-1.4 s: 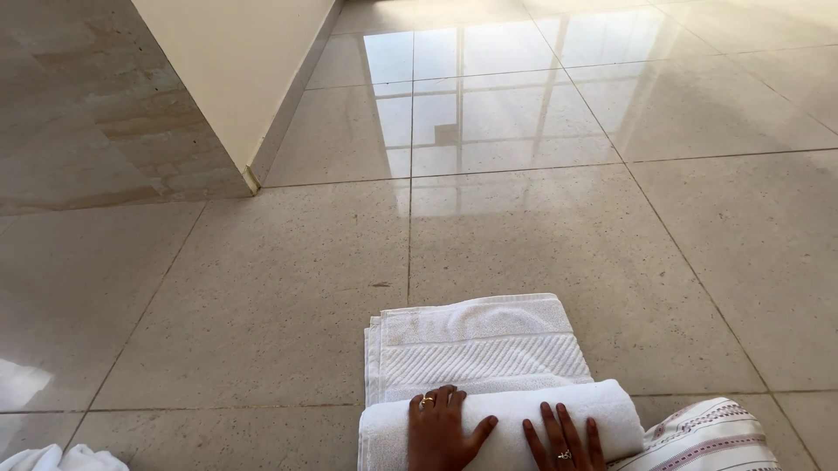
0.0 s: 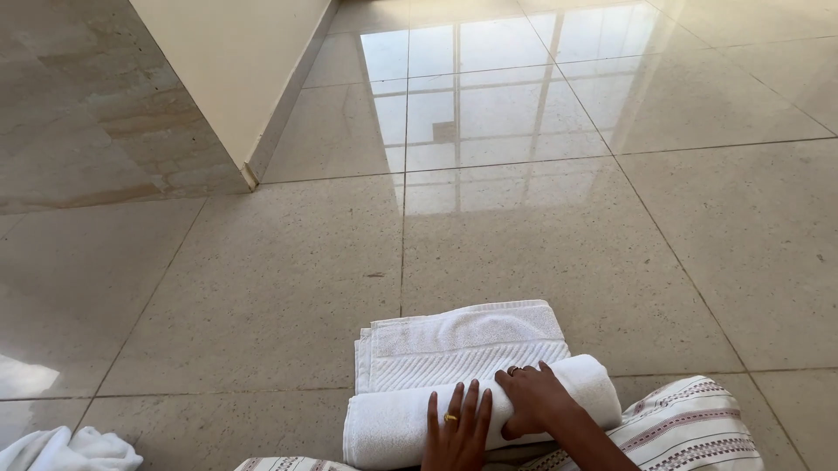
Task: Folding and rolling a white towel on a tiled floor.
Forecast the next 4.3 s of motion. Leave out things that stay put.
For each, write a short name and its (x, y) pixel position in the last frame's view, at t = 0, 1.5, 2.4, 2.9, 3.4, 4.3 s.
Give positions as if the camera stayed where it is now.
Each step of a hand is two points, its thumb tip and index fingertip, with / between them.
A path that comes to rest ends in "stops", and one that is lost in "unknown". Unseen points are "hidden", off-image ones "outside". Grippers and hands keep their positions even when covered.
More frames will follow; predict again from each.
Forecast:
white towel: (474, 392) (474, 382) (478, 375) (477, 369) stops
left hand: (490, 432)/(487, 390) (472, 414)/(468, 377) (468, 438)/(467, 361) (463, 416)/(465, 349) (474, 411)/(464, 344) (482, 410)/(459, 334)
right hand: (512, 437)/(503, 381) (514, 418)/(498, 354) (522, 403)/(502, 354) (508, 413)/(498, 338) (512, 412)/(499, 334) (508, 399)/(494, 327)

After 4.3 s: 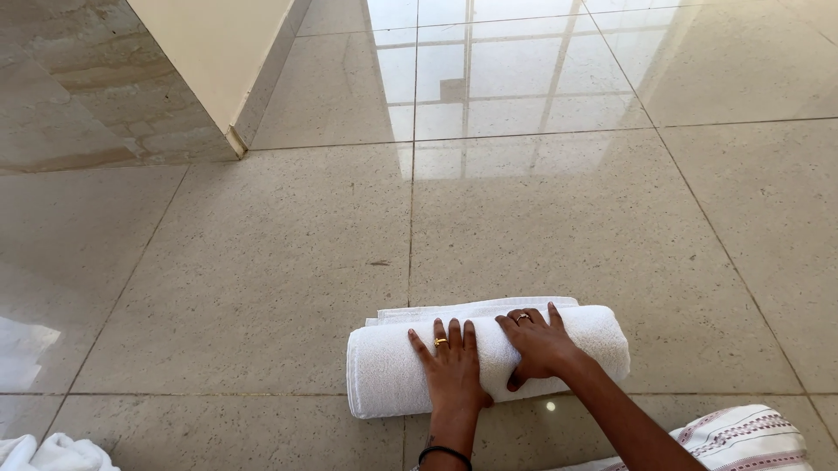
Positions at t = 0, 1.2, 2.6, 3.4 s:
white towel: (487, 357) (489, 352) (488, 364) (480, 386)
left hand: (485, 406)/(464, 323) (488, 402)/(464, 313) (463, 327)/(461, 335) (358, 364)/(353, 397)
right hand: (515, 397)/(502, 316) (519, 402)/(513, 323) (521, 399)/(505, 326) (571, 409)/(600, 338)

